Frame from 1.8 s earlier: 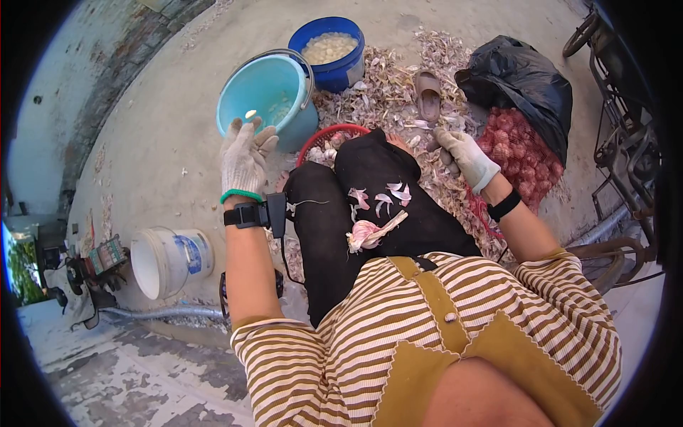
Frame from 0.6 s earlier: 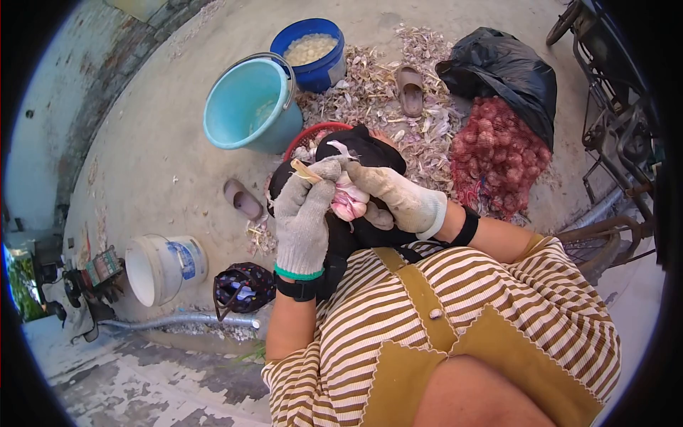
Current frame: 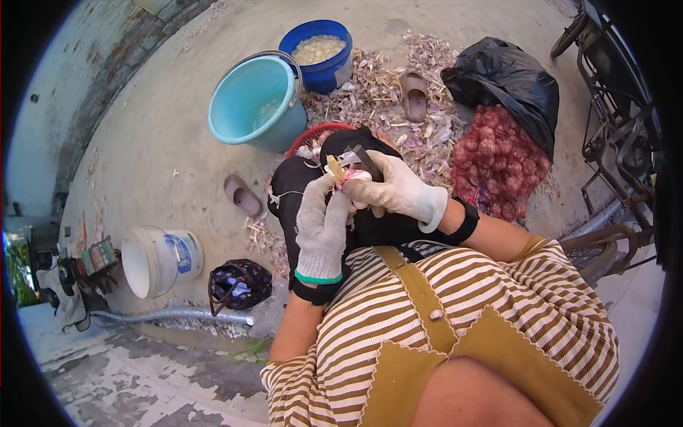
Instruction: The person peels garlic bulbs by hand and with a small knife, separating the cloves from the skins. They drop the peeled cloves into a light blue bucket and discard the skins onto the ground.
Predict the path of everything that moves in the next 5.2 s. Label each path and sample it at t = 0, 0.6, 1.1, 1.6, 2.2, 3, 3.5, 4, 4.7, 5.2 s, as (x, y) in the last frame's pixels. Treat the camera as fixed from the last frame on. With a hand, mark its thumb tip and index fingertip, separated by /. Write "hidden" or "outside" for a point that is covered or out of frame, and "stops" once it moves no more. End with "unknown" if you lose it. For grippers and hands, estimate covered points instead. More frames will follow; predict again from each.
pink garlic bulb with dry stalk: (353, 179) (369, 167) (341, 220) stops
small knife: (367, 163) (356, 176) (348, 185) (348, 198) (350, 188) (349, 191) (342, 201) (352, 172) (345, 169) (346, 191)
garlic clove: hidden (319, 185) (322, 189) (326, 204) (327, 193) (323, 195) (323, 204) (322, 199) (333, 203) (321, 188)
left hand: (340, 192)/(338, 177) (299, 173)/(314, 161) (304, 177)/(319, 169) (309, 193)/(325, 182) (318, 196)/(321, 179) (344, 212)/(309, 174) (311, 199)/(320, 185) (307, 191)/(317, 182) (324, 194)/(330, 185) (306, 183)/(308, 176)
right hand: (345, 181)/(350, 181) (382, 140)/(352, 162) (359, 192)/(363, 190) (363, 208)/(368, 200) (356, 200)/(374, 190) (365, 202)/(377, 193) (360, 207)/(367, 199) (361, 185)/(375, 175) (364, 177)/(372, 172) (357, 202)/(367, 195)

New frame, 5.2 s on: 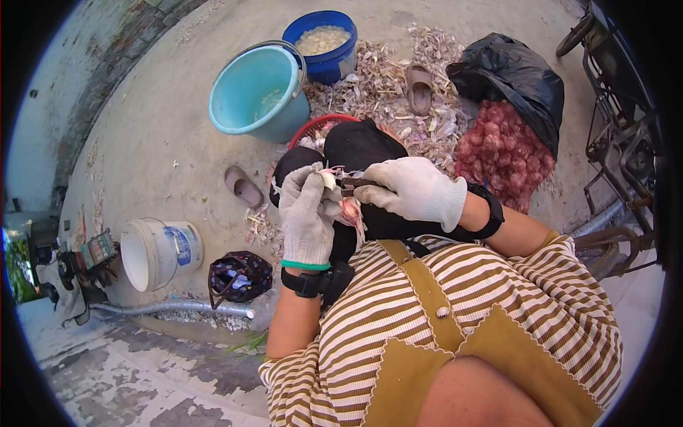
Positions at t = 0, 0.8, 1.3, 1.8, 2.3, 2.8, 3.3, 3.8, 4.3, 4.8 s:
small knife: (353, 184) (347, 214) (347, 205) (374, 170) (352, 180) (357, 179) (346, 186) (347, 193) (348, 173) (343, 190)
garlic clove: (328, 179) (330, 208) (332, 197) (319, 193) (327, 188) (343, 188) (313, 194) (329, 201) (311, 192) (325, 198)
left hand: (312, 175)/(314, 167) (313, 197)/(328, 192) (332, 196)/(346, 186) (297, 191)/(320, 180) (326, 189)/(328, 177) (336, 198)/(335, 183) (297, 200)/(307, 179) (332, 209)/(330, 185) (305, 191)/(320, 176) (310, 188)/(327, 188)
right hand: (365, 195)/(374, 188) (364, 216)/(360, 213) (367, 210)/(370, 202) (382, 178)/(389, 176) (367, 195)/(375, 179) (371, 190)/(387, 178) (358, 188)/(365, 201) (358, 193)/(369, 200) (358, 187)/(370, 175) (366, 197)/(372, 182)

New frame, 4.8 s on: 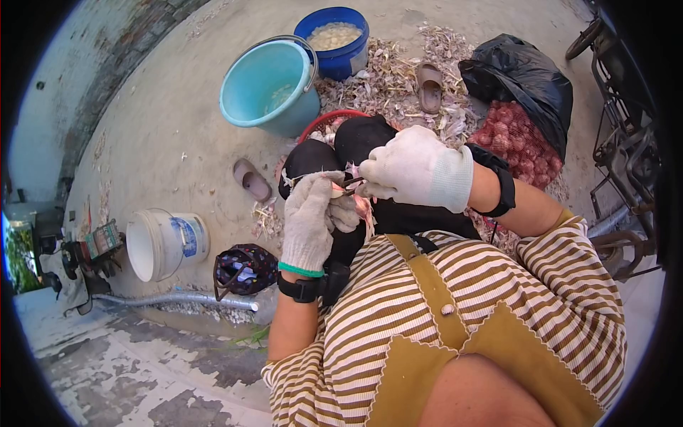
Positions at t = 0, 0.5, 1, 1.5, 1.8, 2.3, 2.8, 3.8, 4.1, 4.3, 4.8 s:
small knife: (354, 181) (369, 136) (358, 181) (359, 183) (360, 182) (381, 158) (356, 167) (367, 157) (363, 162) (368, 154) (394, 151)
garlic clove: (336, 189) (347, 210) (347, 196) (344, 195) (344, 193) (336, 190) (343, 177) (343, 170) (314, 139) (288, 123) hidden
left hand: (322, 178)/(339, 179) (341, 206)/(355, 200) (355, 204)/(350, 189) (350, 197)/(344, 189) (353, 195)/(342, 189) (352, 194)/(349, 182) (339, 183)/(337, 165) (348, 178)/(349, 162) (308, 143)/(327, 131) (281, 124)/(298, 115) (357, 186)/(340, 171)
right hand: (377, 188)/(384, 174) (378, 145)/(393, 136) (377, 190)/(389, 175) (375, 191)/(389, 176) (372, 189)/(389, 175) (394, 160)/(399, 165) (377, 174)/(389, 161) (376, 163)/(393, 162) (371, 166)/(389, 160) (381, 153)/(391, 159) (398, 155)/(413, 160)

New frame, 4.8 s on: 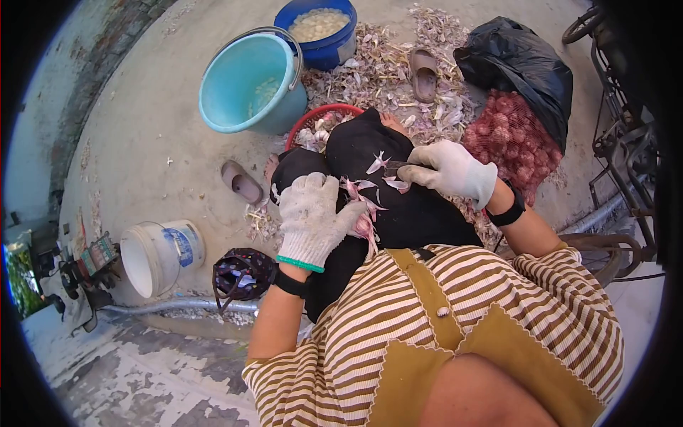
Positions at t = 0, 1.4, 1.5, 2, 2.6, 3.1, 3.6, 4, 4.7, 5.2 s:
pink garlic bulb with dry stalk: (361, 224) (345, 178) (347, 183) (361, 210) (358, 211) (346, 198) (354, 196) (356, 208) (371, 201) (365, 187)
small knife: (396, 168) (377, 149) (385, 167) (386, 176) (388, 188) (385, 176) (388, 188) (379, 196) (397, 193) (395, 171)
pink-skinned garlic clove: hidden hidden hidden hidden hidden hidden hidden hidden (354, 214) (330, 225)
left hand: (357, 207)/(337, 190) (354, 200)/(319, 169) (350, 204)/(322, 174) (325, 199)/(339, 192) (331, 203)/(342, 185) (357, 211)/(321, 184) (365, 216)/(339, 181) (345, 213)/(345, 195) (333, 211)/(347, 197) (320, 204)/(327, 197)
right hand: (402, 175)/(416, 175) (360, 153)/(354, 181) (354, 168)/(352, 191) (363, 185)/(352, 200) (373, 193)/(361, 214) (358, 178)/(356, 201) (358, 203)/(353, 202) (359, 239)/(357, 206) (365, 210)/(358, 201) (368, 174)/(365, 194)

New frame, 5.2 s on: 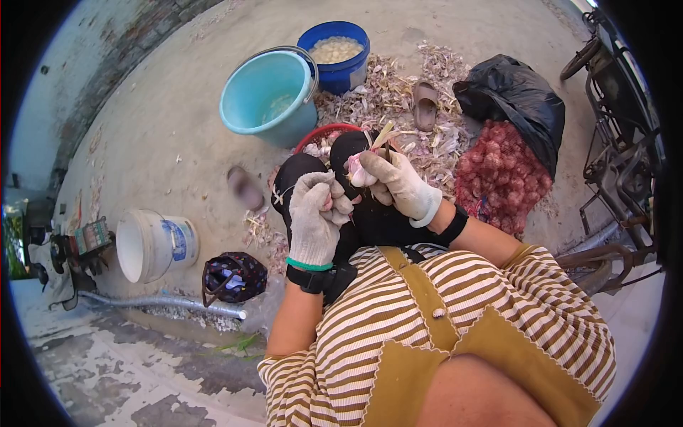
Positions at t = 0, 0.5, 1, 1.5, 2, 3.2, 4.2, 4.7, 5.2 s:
pink garlic bulb with dry stalk: (362, 170) (360, 179) (362, 192) (357, 231) stops
small knife: (387, 156) (384, 164) (381, 171) (364, 182) (357, 187) (362, 178) (354, 186) (359, 190) (343, 191)
pink-skinned garlic clove: (328, 202) (343, 203) (312, 208) (313, 216) (325, 217) (332, 229) (340, 232) (329, 235) hidden
white-skinned garlic clove: hidden hidden (310, 178) (314, 188) (331, 194) (343, 201) (350, 213) (342, 209) (326, 198)
left hand: (322, 181)/(328, 177) (367, 193)/(349, 184) (306, 177)/(310, 170) (308, 186)/(314, 177) (319, 184)/(327, 179) (336, 195)/(347, 181) (343, 201)/(350, 201) (330, 201)/(341, 201) (335, 203)/(322, 183)
right hand: (365, 154)/(361, 176) (352, 165)/(359, 178) (358, 178)/(361, 197) (365, 198)/(374, 214) (366, 199)/(373, 187) (371, 178)/(384, 186) (373, 190)/(382, 181) (364, 202)/(376, 194) (348, 194)/(365, 205)

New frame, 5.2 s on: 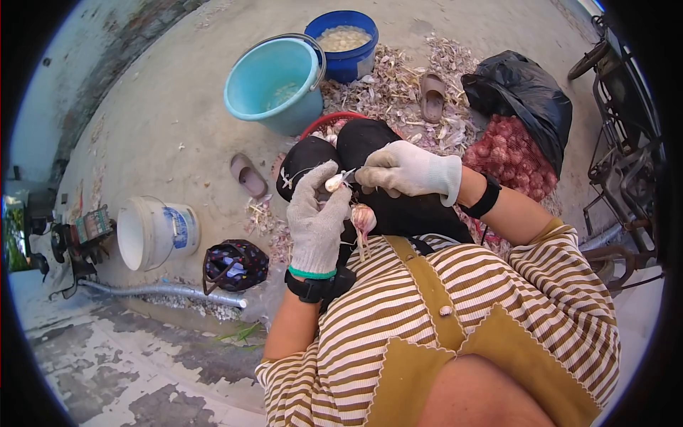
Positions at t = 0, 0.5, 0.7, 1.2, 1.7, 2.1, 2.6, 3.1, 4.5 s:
small knife: (351, 176) (356, 176) (356, 180) (357, 185) (375, 164) (357, 179) (358, 180) (378, 164) (353, 180)
pink-skinned garlic clove: hidden hidden hidden hidden (322, 225) (323, 225) (325, 225) (326, 225) (341, 223)
white-skinned garlic clove: (334, 183) (339, 181) (345, 187) (348, 191) (329, 191) (336, 189) (351, 188) (323, 185) (341, 187)
left hand: (343, 187)/(331, 167) (336, 187)/(337, 161) (337, 193)/(342, 167) (351, 200)/(353, 181) (317, 190)/(325, 173) (337, 190)/(333, 174) (343, 196)/(346, 170) (326, 190)/(318, 167) (329, 183)/(345, 171)
right hand: (357, 178)/(373, 191) (367, 188)/(389, 178) (371, 189)/(391, 179) (372, 189)/(386, 186) (387, 168)/(403, 163) (368, 191)/(387, 179) (373, 187)/(388, 176) (388, 172)/(402, 170) (370, 182)/(370, 182)

